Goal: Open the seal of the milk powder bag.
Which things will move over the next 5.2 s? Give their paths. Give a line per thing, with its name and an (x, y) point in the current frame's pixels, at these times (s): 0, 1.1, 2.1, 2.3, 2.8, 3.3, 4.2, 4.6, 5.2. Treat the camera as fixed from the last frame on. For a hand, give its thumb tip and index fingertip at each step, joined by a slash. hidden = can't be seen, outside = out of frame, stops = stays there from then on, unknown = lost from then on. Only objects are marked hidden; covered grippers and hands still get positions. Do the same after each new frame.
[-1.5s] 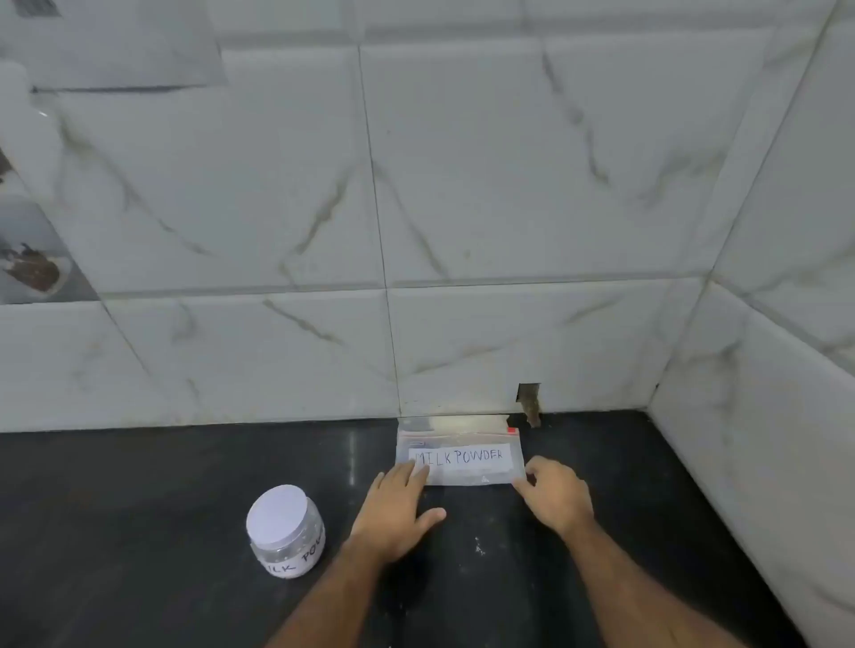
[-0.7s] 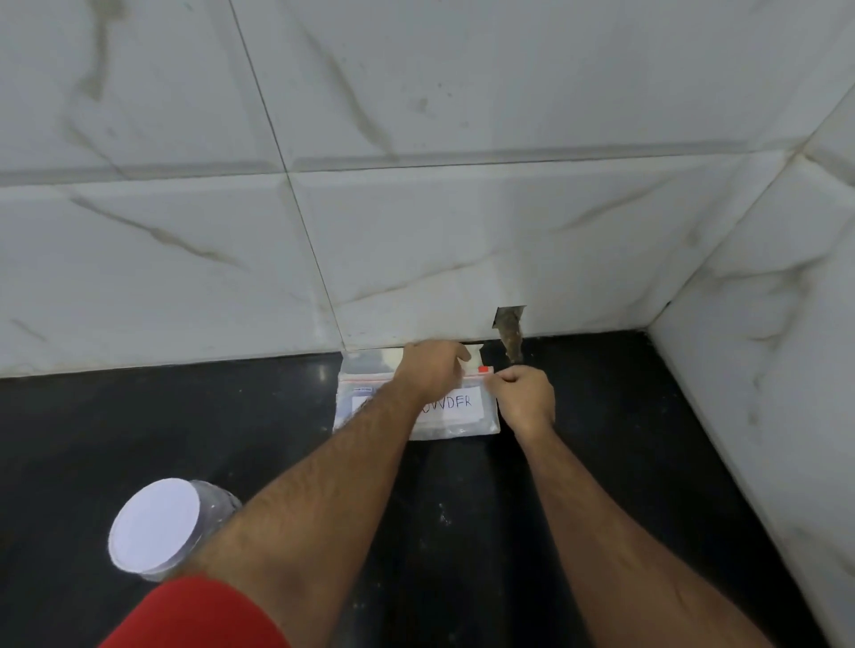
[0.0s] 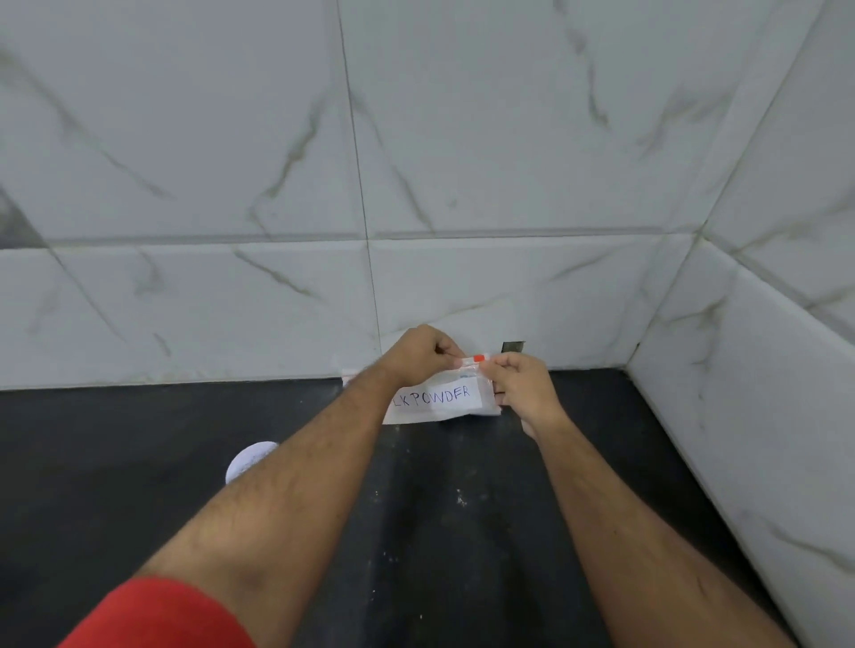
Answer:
clear zip bag labeled milk powder: (432, 397) (419, 514) (422, 503) (425, 509) (421, 500) (438, 489) (430, 479) (433, 476) (439, 441)
left hand: (458, 363)/(460, 365) (485, 405)/(481, 415) (440, 401)/(438, 410) (442, 404)/(441, 415) (399, 399)/(398, 410) (348, 389)/(346, 401) (396, 411)/(395, 421) (399, 405)/(387, 425) (351, 395)/(340, 399)
right hand: (481, 365)/(480, 369) (491, 413)/(487, 417) (509, 409)/(507, 416) (468, 411)/(470, 413) (480, 418)/(482, 429) (494, 410)/(499, 426) (457, 426)/(467, 444) (456, 423)/(461, 424) (510, 361)/(499, 368)

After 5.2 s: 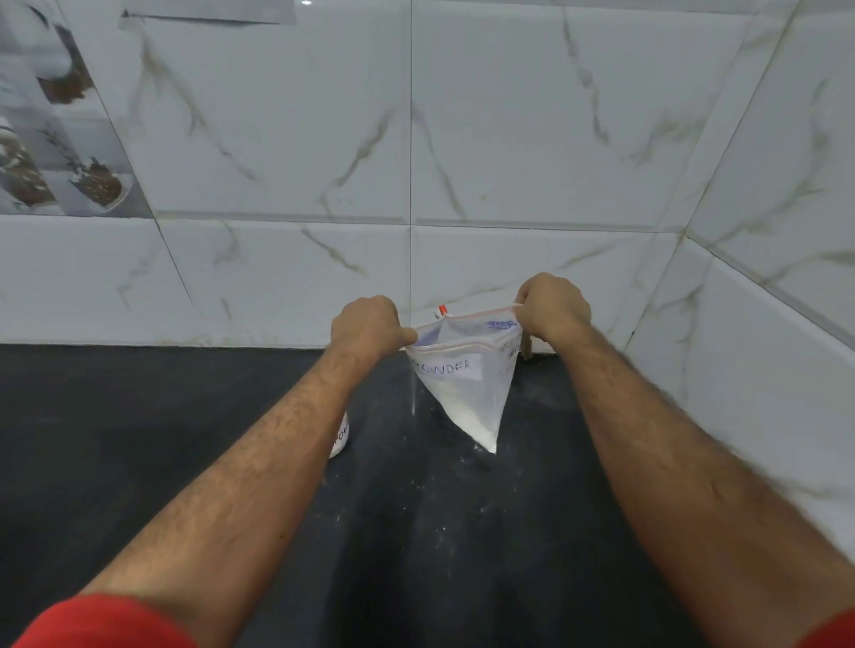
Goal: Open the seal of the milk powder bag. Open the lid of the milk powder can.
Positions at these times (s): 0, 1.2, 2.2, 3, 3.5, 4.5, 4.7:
clear zip bag labeled milk powder: (470, 371) (491, 361) (441, 415) (457, 453) stops
clear jar labeled milk powder: (337, 433) (337, 433) (337, 433) (290, 432) (310, 439) (358, 452) (346, 464)
round white jar lid: (314, 401) (314, 401) (314, 401) (311, 396) (323, 394) (363, 411) (348, 425)
left hand: (402, 335)/(392, 339) (439, 316)/(433, 328) (379, 367)/(386, 363) (320, 415)/(310, 366) (347, 381)/(356, 373) (362, 410)/(358, 404) (373, 395)/(375, 385)
right hand: (527, 315)/(518, 322) (529, 294)/(523, 298) (418, 354)/(416, 328) (321, 444)/(354, 394) (324, 442)/(333, 422) (354, 461)/(388, 419) (340, 478)/(374, 426)

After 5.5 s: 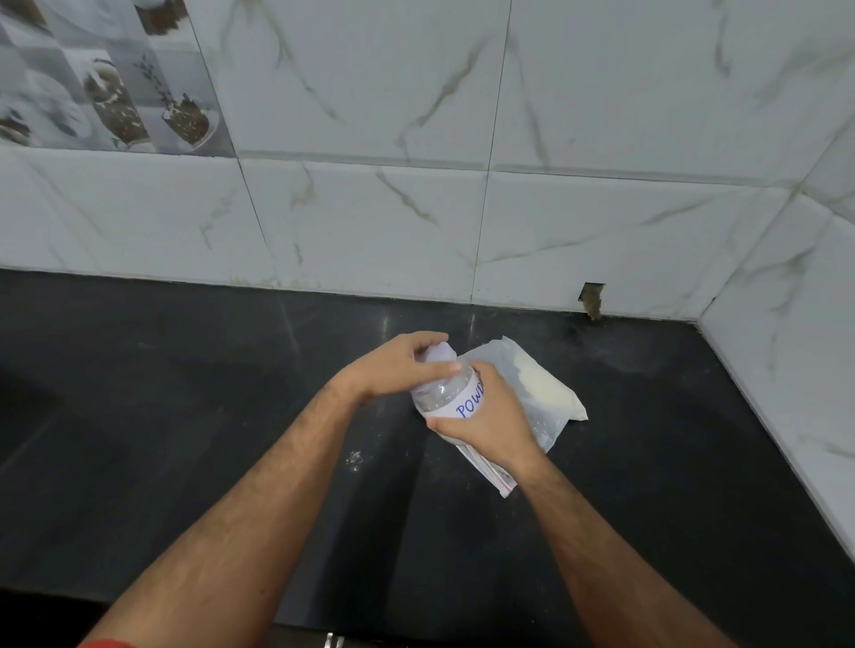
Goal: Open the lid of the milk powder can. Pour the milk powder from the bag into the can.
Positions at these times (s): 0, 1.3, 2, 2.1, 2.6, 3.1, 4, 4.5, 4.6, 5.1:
clear zip bag labeled milk powder: (516, 406) (516, 406) (508, 397) (505, 389) (542, 353) (546, 350) (545, 376) (540, 376) (538, 378) (537, 364)
clear jar labeled milk powder: (449, 395) (385, 430) (398, 429) stops
round white jar lid: (436, 358) (336, 420) stops
left hand: (460, 363)/(454, 343) (335, 414)/(320, 395) (411, 351)/(412, 346) (439, 353)/(441, 353) (508, 323)/(506, 322) (505, 313)/(502, 313) (548, 356)/(516, 295) (545, 344)/(531, 338) (539, 339)/(526, 347) (555, 307)/(542, 315)
right hand: (428, 421)/(458, 370) (370, 465)/(401, 411) (484, 405)/(485, 400) (504, 380)/(502, 382) (579, 309)/(573, 313) (610, 293)/(594, 298) (591, 310)/(597, 329) (585, 309)/(594, 319) (586, 310)/(589, 323) (647, 309)/(632, 334)

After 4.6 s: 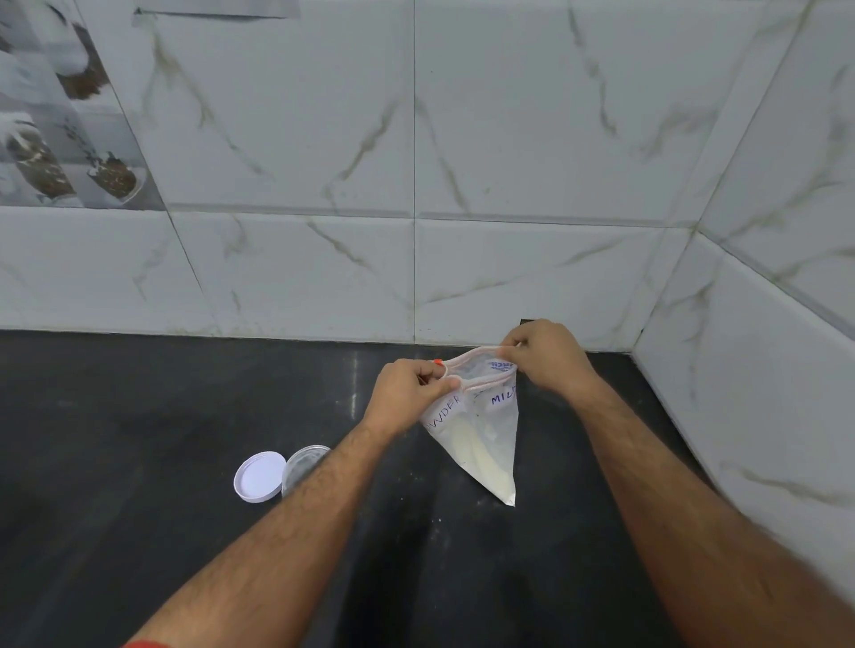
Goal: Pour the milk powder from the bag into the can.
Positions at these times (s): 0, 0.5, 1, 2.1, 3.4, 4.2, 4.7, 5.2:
clear zip bag labeled milk powder: (476, 417) (479, 404) (473, 354) (432, 329) (469, 314) (363, 372) (332, 399) (302, 402)
left hand: (456, 381)/(447, 389) (470, 349)/(458, 358) (432, 279)/(437, 286) (363, 316)/(364, 312) (443, 263)/(432, 284) (304, 409)/(303, 412) (303, 451)/(304, 447) (304, 463)/(305, 456)
right hand: (501, 350)/(503, 363) (558, 347)/(546, 372) (507, 345)/(488, 348) (493, 299)/(509, 305) (525, 374)/(462, 353) (450, 338)/(436, 336) (412, 341)/(405, 337) (372, 333)/(358, 330)

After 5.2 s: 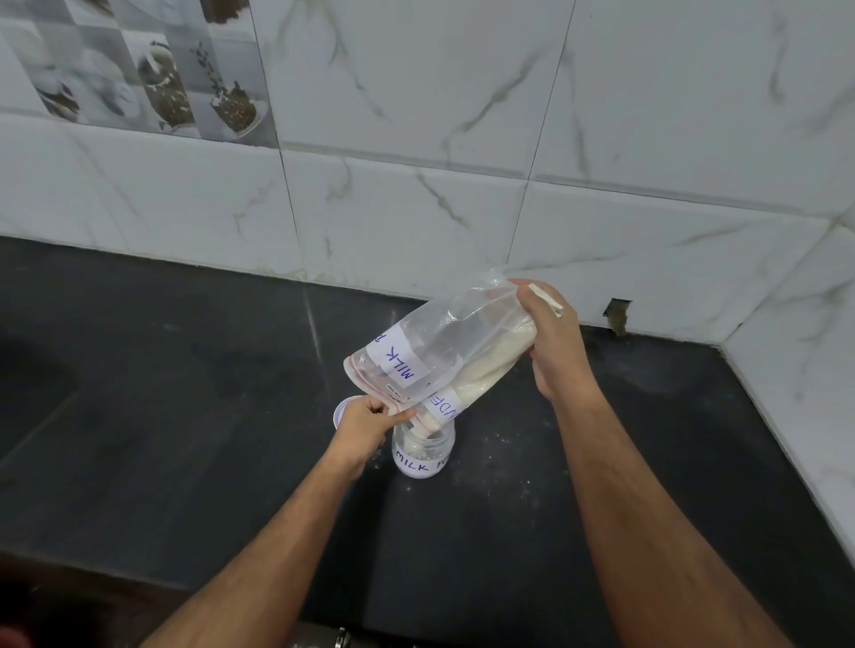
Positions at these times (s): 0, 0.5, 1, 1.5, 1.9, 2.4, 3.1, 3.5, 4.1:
clear zip bag labeled milk powder: (448, 351) (440, 358) (449, 357) (449, 359) (444, 355) (441, 356) (405, 348) stops
left hand: (412, 411)/(412, 404) (407, 419)/(408, 414) (406, 419)/(406, 415) (407, 419)/(406, 418) (411, 419)/(413, 409) (406, 417)/(409, 413) (406, 412)/(400, 425) (406, 407)/(408, 414) (405, 410)/(408, 419)
right hand: (515, 292)/(501, 288) (529, 278)/(489, 280) (606, 304)/(521, 283) (569, 315)/(514, 290) (513, 299)/(527, 342) (562, 314)/(490, 311) (444, 326)/(438, 336) (469, 309)/(423, 312) (481, 336)/(435, 338)

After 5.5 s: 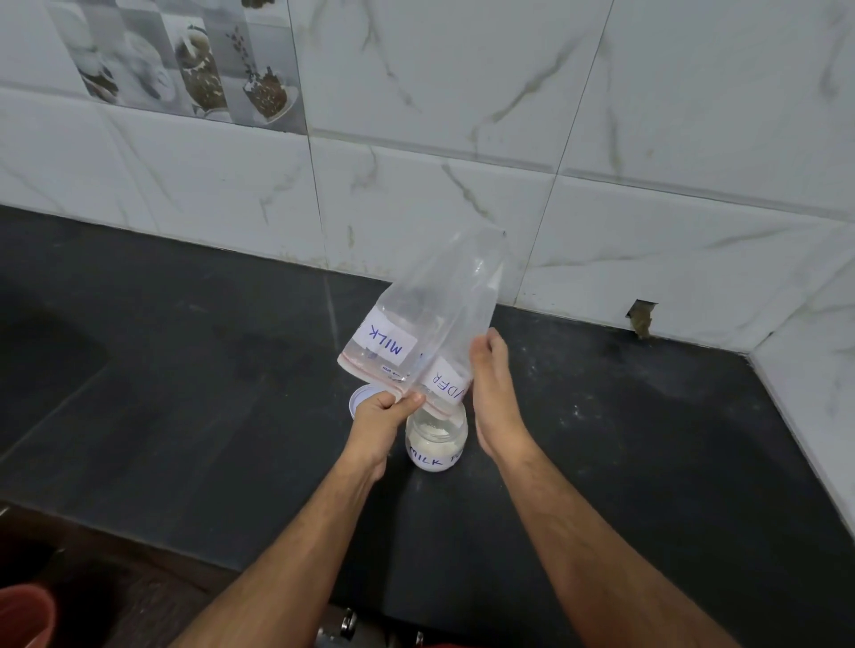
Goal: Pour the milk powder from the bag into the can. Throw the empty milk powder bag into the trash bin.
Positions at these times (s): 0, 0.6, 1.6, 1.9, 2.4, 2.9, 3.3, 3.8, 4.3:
clear zip bag labeled milk powder: (432, 326) (512, 325) (569, 351) (575, 373) (592, 370) (598, 429) (607, 416) (613, 444) (616, 441)
left hand: (424, 399)/(428, 400) (465, 338)/(475, 347) (568, 273)/(572, 280) (548, 275)/(549, 278) (538, 307)/(552, 339) (535, 397)/(533, 427) (539, 409)/(527, 443) (556, 449)/(524, 472) (567, 418)/(562, 422)
right hand: (463, 330)/(473, 326) (542, 333)/(537, 329) (668, 301)/(657, 308) (668, 306)/(637, 316) (679, 327)/(663, 331) (652, 389)/(636, 394) (667, 374)/(647, 378) (657, 429)/(650, 434) (660, 420)/(655, 402)

